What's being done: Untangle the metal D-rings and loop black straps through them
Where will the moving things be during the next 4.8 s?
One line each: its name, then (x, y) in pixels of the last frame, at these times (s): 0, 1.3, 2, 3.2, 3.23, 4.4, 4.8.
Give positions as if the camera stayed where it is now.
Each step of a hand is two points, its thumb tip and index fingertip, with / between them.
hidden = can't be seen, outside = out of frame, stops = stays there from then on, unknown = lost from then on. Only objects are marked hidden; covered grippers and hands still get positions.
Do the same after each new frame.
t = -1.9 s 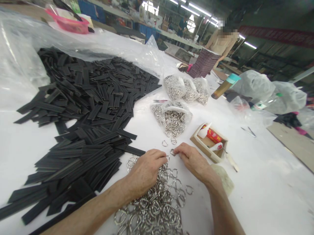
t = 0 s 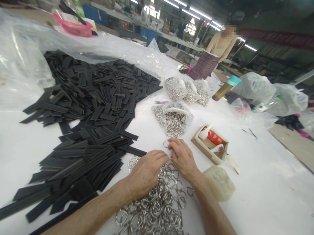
silver metal D-ring: hidden hidden hidden (175, 142) (175, 142) (172, 150) hidden
left hand: (157, 165)/(170, 163) (153, 165)/(169, 162) (153, 167)/(168, 163) (154, 165)/(169, 162) (154, 165)/(169, 162) (154, 166)/(170, 161) (155, 165)/(172, 156)
right hand: (175, 150)/(166, 150) (178, 128)/(172, 120) (170, 112)/(175, 113) (179, 142)/(172, 141) (179, 142)/(173, 141) (182, 150)/(174, 150) (176, 166)/(167, 171)

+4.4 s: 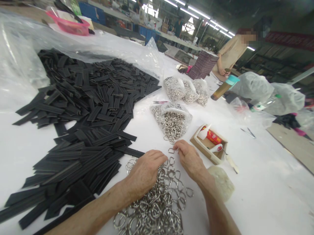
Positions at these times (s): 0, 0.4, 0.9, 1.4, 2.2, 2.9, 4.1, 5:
silver metal D-ring: hidden hidden (172, 145) (172, 152) hidden hidden hidden hidden
silver metal D-ring: hidden hidden hidden hidden hidden hidden (173, 146) (168, 153)
right hand: (181, 150)/(173, 151) (175, 167)/(166, 172) (175, 148)/(171, 148) (178, 153)/(171, 154) (177, 146)/(172, 147) (177, 153)/(170, 155) (178, 149)/(171, 147) (175, 163)/(168, 167)

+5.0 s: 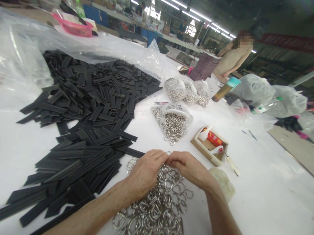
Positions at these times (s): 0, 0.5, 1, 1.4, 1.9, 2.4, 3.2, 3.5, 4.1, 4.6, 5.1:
silver metal D-ring: hidden (173, 144) (173, 149) (171, 159) hidden hidden hidden hidden hidden hidden hidden
silver metal D-ring: hidden hidden hidden hidden (174, 140) (172, 147) hidden hidden hidden hidden hidden
silver metal D-ring: hidden hidden hidden hidden hidden hidden (175, 143) (175, 146) (169, 156) hidden hidden
left hand: (156, 165)/(171, 160) (155, 166)/(170, 162) (154, 165)/(170, 158) (166, 166)/(172, 157) (168, 169)/(171, 165) (169, 169)/(171, 165) (168, 171)/(173, 163) (169, 171)/(172, 162) (161, 163)/(170, 153) (164, 167)/(172, 162) (165, 167)/(172, 163)
right hand: (176, 164)/(168, 168) (175, 147)/(171, 146) (179, 151)/(171, 150) (179, 160)/(169, 160) (181, 149)/(171, 140) (182, 147)/(173, 144) (182, 147)/(176, 146) (178, 150)/(174, 151) (177, 157)/(169, 160) (176, 148)/(169, 148) (177, 146)/(169, 138)

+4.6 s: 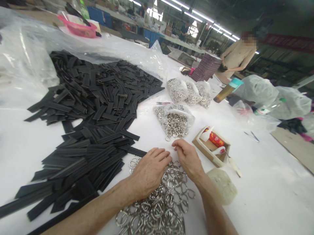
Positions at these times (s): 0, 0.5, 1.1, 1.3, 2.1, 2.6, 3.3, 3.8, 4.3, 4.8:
right hand: (178, 148)/(171, 147) (179, 146)/(171, 138) (180, 144)/(172, 141) (176, 148)/(166, 141) (181, 147)/(175, 146) (179, 147)/(171, 147) (182, 145)/(178, 141) (183, 149)/(175, 146) (184, 148)/(176, 142) (180, 143)/(174, 136)

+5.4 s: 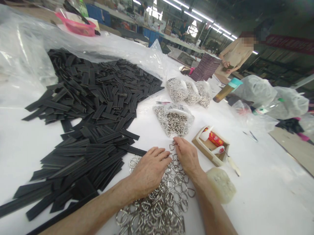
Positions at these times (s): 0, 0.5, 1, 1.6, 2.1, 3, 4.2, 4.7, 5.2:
silver metal D-ring: hidden hidden hidden (176, 144) (176, 144) (172, 155) hidden hidden hidden
silver metal D-ring: hidden hidden hidden hidden hidden hidden (179, 142) (177, 148) (173, 154)
right hand: (178, 145)/(171, 140) (181, 144)/(172, 140) (176, 148)/(168, 147) (187, 144)/(178, 134) (184, 142)/(177, 137) (178, 153)/(171, 155) (185, 142)/(182, 141) (181, 147)/(176, 147) (179, 156)/(175, 159)

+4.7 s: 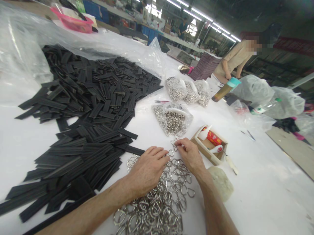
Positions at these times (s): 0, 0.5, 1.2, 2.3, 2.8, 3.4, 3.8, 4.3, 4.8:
silver metal D-ring: (176, 147) (171, 154) hidden hidden hidden hidden hidden hidden hidden
silver metal D-ring: hidden hidden hidden hidden hidden (177, 144) (173, 145) (171, 154) (172, 154)
right hand: (179, 146)/(175, 146) (177, 155)/(174, 159) (180, 146)/(175, 141) (179, 144)/(173, 144) (167, 128)/(164, 122) (181, 141)/(176, 140) (181, 147)/(172, 145) (179, 155)/(172, 157) (179, 151)/(170, 149)

